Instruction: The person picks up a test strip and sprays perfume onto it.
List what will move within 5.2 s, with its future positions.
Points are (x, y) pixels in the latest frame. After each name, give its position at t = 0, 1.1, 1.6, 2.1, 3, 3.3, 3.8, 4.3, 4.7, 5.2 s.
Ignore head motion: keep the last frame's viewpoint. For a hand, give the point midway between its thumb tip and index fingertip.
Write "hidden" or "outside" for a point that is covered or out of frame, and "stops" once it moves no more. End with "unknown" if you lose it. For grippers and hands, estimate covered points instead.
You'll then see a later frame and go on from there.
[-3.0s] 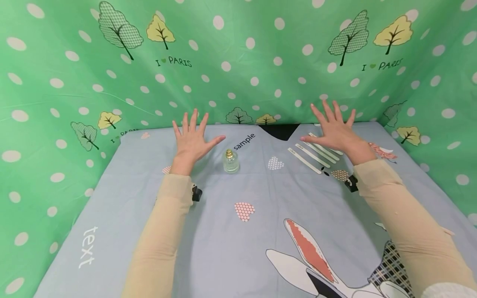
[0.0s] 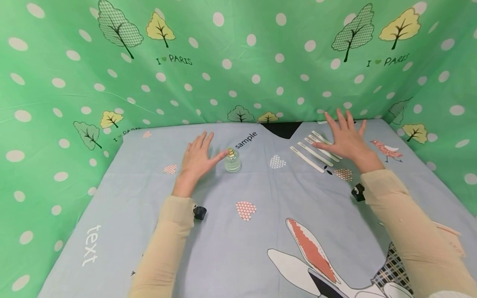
right hand: (319, 127) (322, 130) (324, 133) (326, 134) (332, 137) (334, 137) (336, 138) (341, 140) (343, 142) (343, 147)

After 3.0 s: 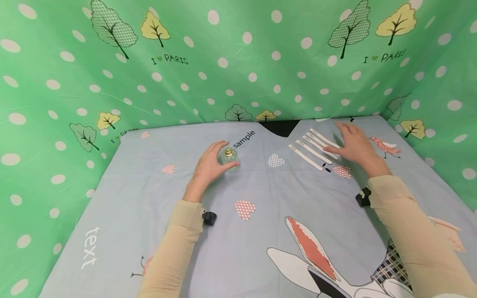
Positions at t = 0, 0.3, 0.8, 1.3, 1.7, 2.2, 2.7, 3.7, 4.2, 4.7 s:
right hand: (330, 135) (332, 135) (334, 135) (339, 138) (340, 140) (341, 144) (341, 148) (341, 149) (343, 147) (344, 145)

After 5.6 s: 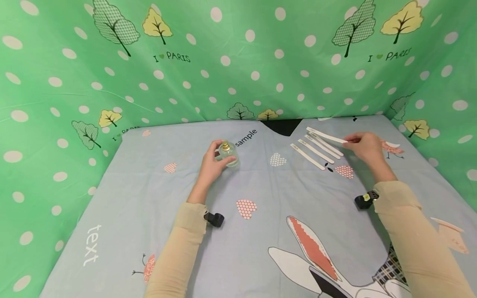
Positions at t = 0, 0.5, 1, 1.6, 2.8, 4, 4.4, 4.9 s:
glass perfume bottle with gold nozzle: (229, 153) (226, 150) (224, 147) (223, 144) (228, 144) stops
white paper test strip: (327, 136) (322, 134) (317, 133) (309, 133) (298, 133) (286, 137) (282, 135) (281, 134)
left hand: (227, 149) (225, 144) (223, 141) (223, 139) (228, 134) (232, 137) stops
right hand: (344, 142) (339, 140) (334, 140) (326, 139) (317, 137) (305, 136) (301, 135) (300, 134)

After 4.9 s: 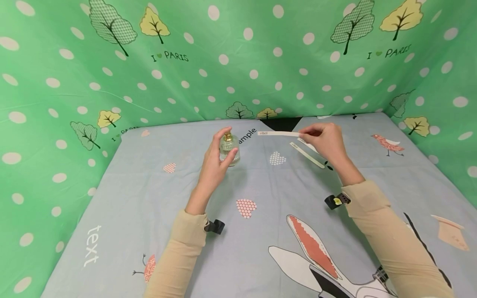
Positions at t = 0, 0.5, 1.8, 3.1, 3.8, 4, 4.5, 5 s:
white paper test strip: (280, 133) (277, 132) (271, 131) (264, 133) stops
right hand: (299, 133) (297, 132) (290, 131) (283, 134) (278, 134) stops

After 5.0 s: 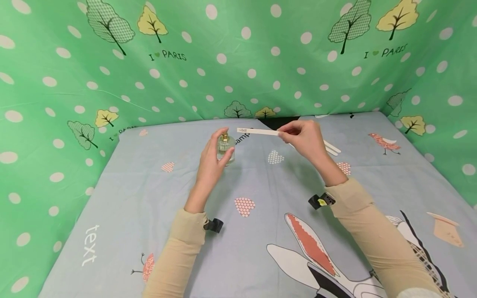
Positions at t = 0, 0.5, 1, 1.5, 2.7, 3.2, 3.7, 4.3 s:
white paper test strip: (259, 131) (259, 131) (259, 130) (259, 131) (265, 142) stops
right hand: (277, 132) (277, 132) (276, 130) (275, 131) (278, 139) (286, 139) (295, 136) (304, 134)

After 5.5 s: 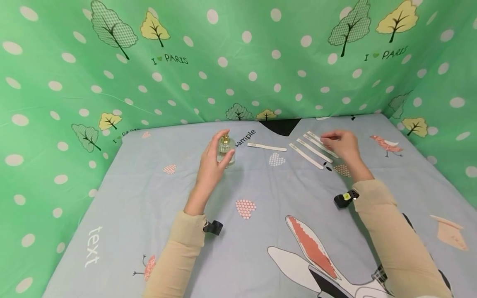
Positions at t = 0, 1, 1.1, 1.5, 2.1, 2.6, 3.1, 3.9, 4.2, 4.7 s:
right hand: (322, 137) (331, 138) (332, 138) (335, 139) (335, 139) (337, 141) (336, 148) (335, 152) (335, 152) (337, 148)

